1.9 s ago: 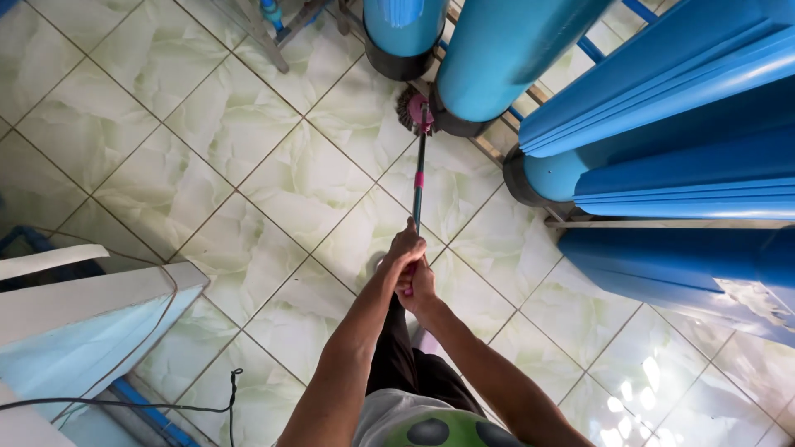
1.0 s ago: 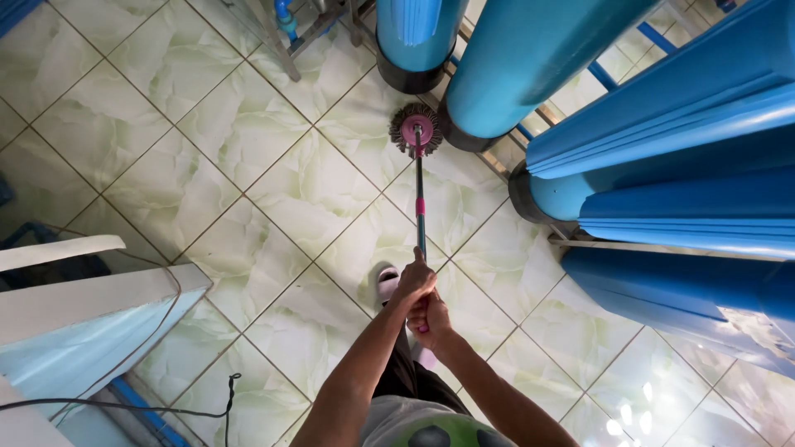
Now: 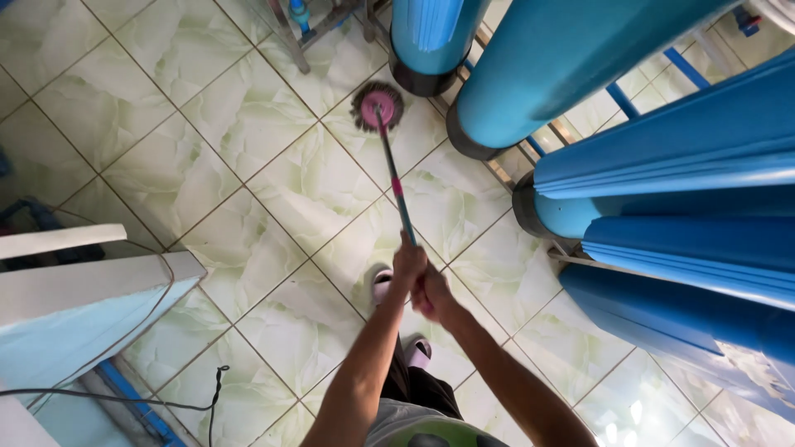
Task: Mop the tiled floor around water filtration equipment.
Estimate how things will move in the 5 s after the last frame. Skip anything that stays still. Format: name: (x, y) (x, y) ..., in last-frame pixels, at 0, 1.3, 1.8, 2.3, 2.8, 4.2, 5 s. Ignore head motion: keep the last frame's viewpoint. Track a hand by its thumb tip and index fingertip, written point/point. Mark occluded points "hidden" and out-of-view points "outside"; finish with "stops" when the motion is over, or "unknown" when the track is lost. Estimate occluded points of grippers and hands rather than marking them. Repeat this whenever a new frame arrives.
pink spin mop with grey handle: (396, 186) (433, 214) (426, 188) (381, 120) (380, 154) (373, 118) (375, 134)
left hand: (418, 247)/(399, 228) (472, 240)/(484, 245) (457, 228)/(468, 237) (417, 162)/(406, 153) (428, 205)/(414, 207) (403, 168)/(391, 162) (408, 188)/(398, 181)
right hand: (426, 256)/(426, 283) (484, 268)/(494, 276) (466, 240)/(469, 242) (422, 174)/(423, 181) (434, 218)/(434, 221) (405, 181)/(405, 184) (414, 197)/(410, 201)

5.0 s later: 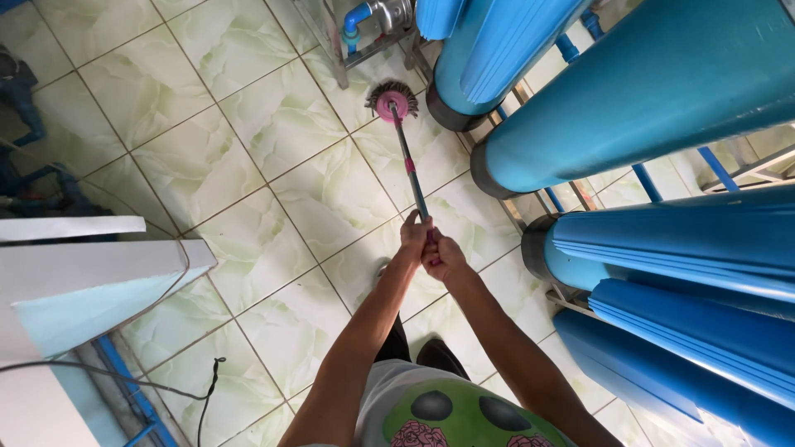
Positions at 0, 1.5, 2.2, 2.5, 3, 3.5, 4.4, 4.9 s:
pink spin mop with grey handle: (409, 165) (389, 157) (393, 133) (393, 106) (395, 105) (390, 121) (421, 205) (440, 240)
left hand: (431, 219)/(421, 210) (417, 196)/(416, 203) (419, 200)/(415, 191) (414, 165)/(411, 163) (414, 162)/(414, 162) (416, 180)/(408, 170) (447, 269)/(435, 254) (469, 306)/(459, 291)
right hand: (435, 228)/(432, 232) (420, 205)/(421, 207) (422, 204)/(418, 202) (416, 174)/(414, 176) (417, 172)/(415, 173) (421, 190)/(422, 195) (451, 277)/(450, 284) (473, 310)/(473, 318)

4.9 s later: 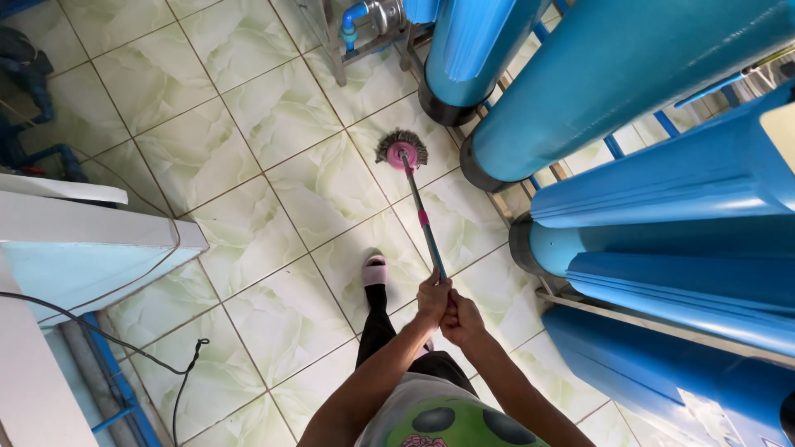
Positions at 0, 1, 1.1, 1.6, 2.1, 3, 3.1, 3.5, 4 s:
pink spin mop with grey handle: (422, 217) (394, 159) (393, 180) (384, 261) (348, 218) (288, 181) (292, 195) (319, 281) (323, 333)
left hand: (448, 282)/(439, 269) (411, 216)/(403, 206) (411, 235)/(403, 226) (426, 319)/(412, 309) (379, 273)/(371, 259) (321, 222)/(314, 216) (329, 243)/(322, 235) (376, 332)/(376, 326) (382, 361)/(376, 352)
right hand: (453, 289)/(452, 295) (416, 224)/(414, 229) (417, 245)/(414, 251) (435, 324)/(440, 338) (384, 271)/(390, 284) (321, 223)/(326, 234) (330, 243)/(335, 254) (383, 328)/(389, 343) (389, 360)/(400, 372)

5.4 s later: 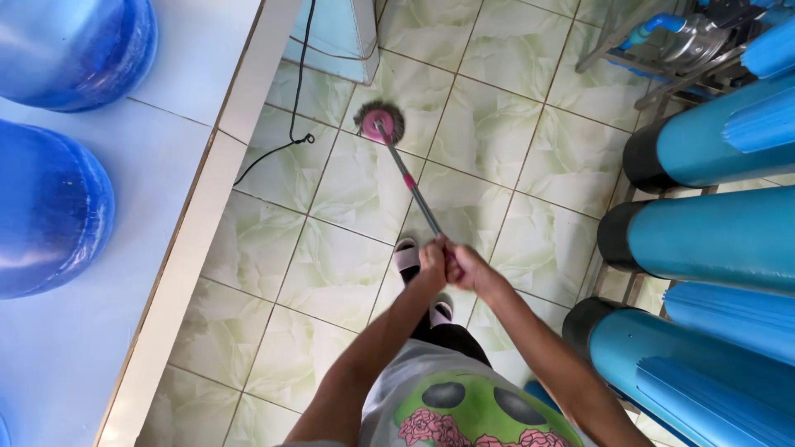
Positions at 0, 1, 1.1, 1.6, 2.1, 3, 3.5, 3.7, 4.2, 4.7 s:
pink spin mop with grey handle: (409, 181) (385, 132) (398, 137) (433, 134) (397, 102) (353, 71) (373, 80) (341, 70) (388, 102) (390, 102)
left hand: (440, 235)/(447, 243) (425, 188)/(433, 193) (441, 182)/(450, 191) (498, 167)/(508, 171) (451, 135)/(461, 139) (404, 91)/(408, 99) (433, 109)/(424, 109) (391, 89)/(379, 92) (460, 125)/(445, 126) (463, 120)/(446, 121)
right hand: (445, 237)/(448, 251) (432, 184)/(439, 197) (454, 182)/(459, 193) (512, 170)/(520, 174) (458, 136)/(473, 139) (409, 88)/(418, 93) (436, 94)/(434, 92) (394, 84)/(395, 87) (463, 115)/(452, 113) (468, 112)/(454, 112)

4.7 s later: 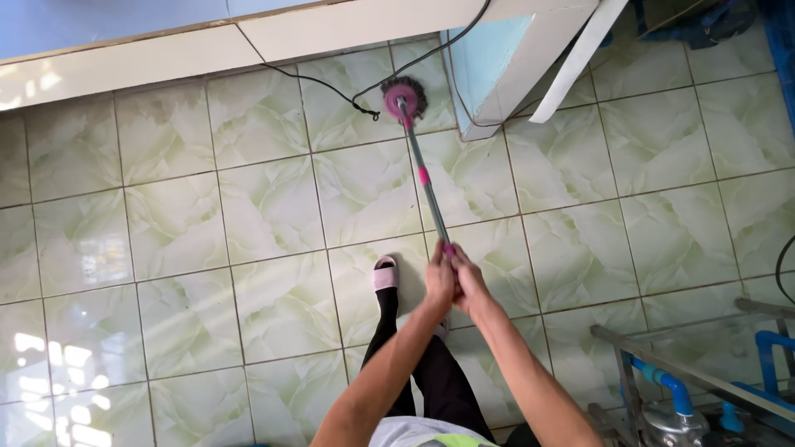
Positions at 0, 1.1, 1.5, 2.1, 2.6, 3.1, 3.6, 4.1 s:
pink spin mop with grey handle: (424, 176) (418, 171) (427, 201) (436, 191) (437, 126) (439, 124) (446, 166) (451, 116)
left hand: (445, 255)/(439, 239) (440, 239)/(433, 225) (439, 283)/(434, 266) (446, 274)/(441, 259) (450, 192)/(443, 183) (443, 185)/(439, 177) (467, 245)/(456, 235) (468, 185)/(459, 179)
right hand: (454, 256)/(452, 242) (447, 244)/(442, 233) (448, 289)/(446, 278) (455, 279)/(448, 267) (457, 196)/(449, 191) (450, 186)/(443, 182) (475, 247)/(468, 238) (476, 186)/(469, 182)

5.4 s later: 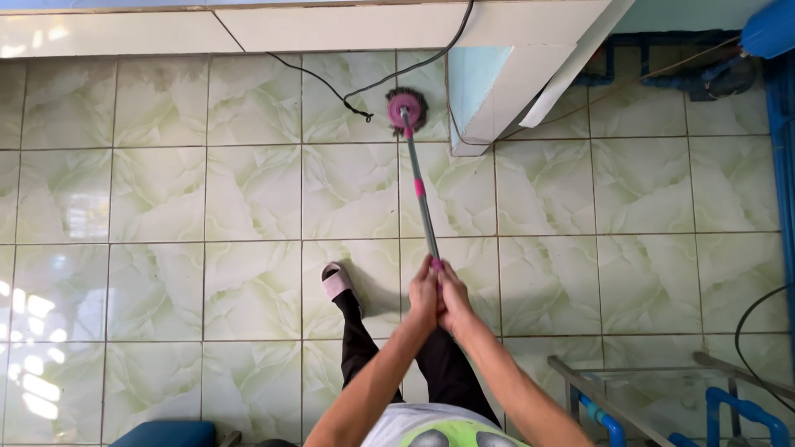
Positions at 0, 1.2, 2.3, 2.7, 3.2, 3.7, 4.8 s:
pink spin mop with grey handle: (419, 186) (376, 187) (369, 181) (338, 186) (287, 224) (326, 183) (322, 175)
left hand: (433, 269)/(432, 255) (379, 263)/(380, 249) (349, 247)/(354, 232) (296, 244)/(306, 234) (199, 277)/(222, 255) (262, 222)/(285, 209) (274, 204)/(291, 200)
right hand: (441, 269)/(436, 258) (385, 266)/(377, 261) (340, 250)/(338, 248) (316, 228)/(317, 236) (252, 251)/(251, 254) (295, 212)/(284, 214) (293, 204)/(286, 206)

